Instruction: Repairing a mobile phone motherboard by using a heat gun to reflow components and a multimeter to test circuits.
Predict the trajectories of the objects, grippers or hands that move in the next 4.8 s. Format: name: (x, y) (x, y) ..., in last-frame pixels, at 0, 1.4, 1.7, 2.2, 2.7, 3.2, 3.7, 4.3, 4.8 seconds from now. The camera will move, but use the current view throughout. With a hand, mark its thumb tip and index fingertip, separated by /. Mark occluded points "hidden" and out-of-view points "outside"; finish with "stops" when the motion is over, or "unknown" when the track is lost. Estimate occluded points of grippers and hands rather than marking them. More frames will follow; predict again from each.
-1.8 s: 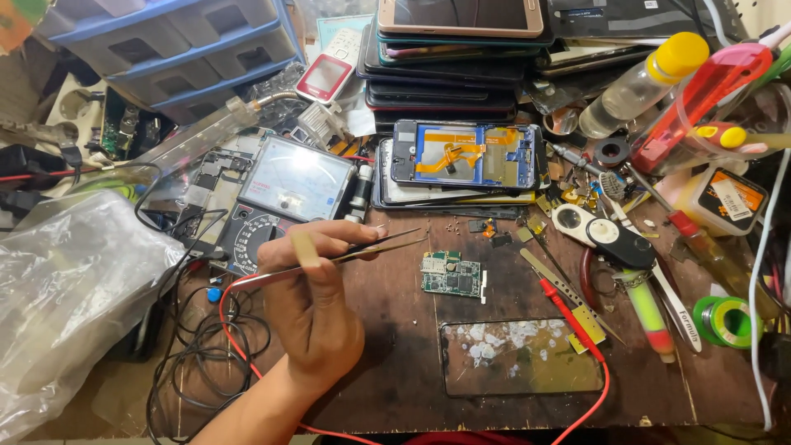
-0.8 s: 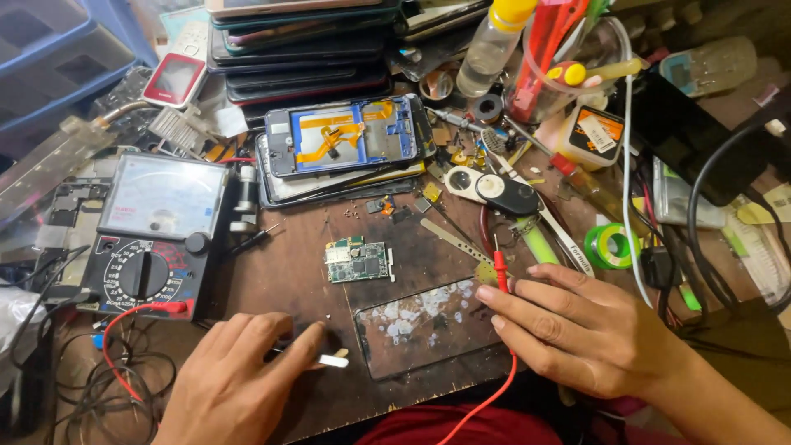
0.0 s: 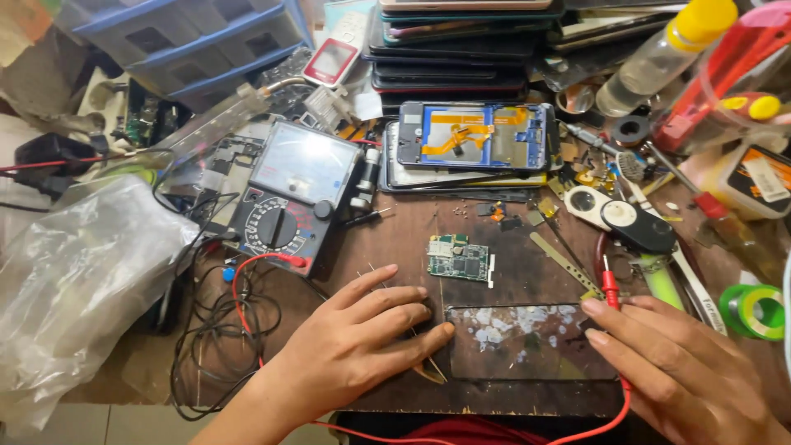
red multimeter probe: (613, 304) (555, 315) (567, 291) (533, 271) (528, 278) (532, 279) (526, 280) (531, 282) (517, 283)
black multimeter probe: (362, 220) (343, 293) (342, 295) (378, 298) (389, 274) (394, 272) (387, 266) (390, 265) (393, 265)
left hand: (423, 345)/(450, 329) (350, 308)/(348, 285) (336, 327)/(363, 318) (400, 287)/(416, 248) (406, 269)/(408, 265) (415, 264)/(416, 266) (404, 255)/(405, 262) stops
right hand: (621, 391)/(594, 337) (561, 372)/(555, 338) (612, 337)/(583, 288) (517, 281)/(512, 256) (507, 273)/(504, 271) (508, 269)/(507, 275) (501, 273)/(500, 279) (511, 272)/(510, 284) (496, 276)/(496, 284)

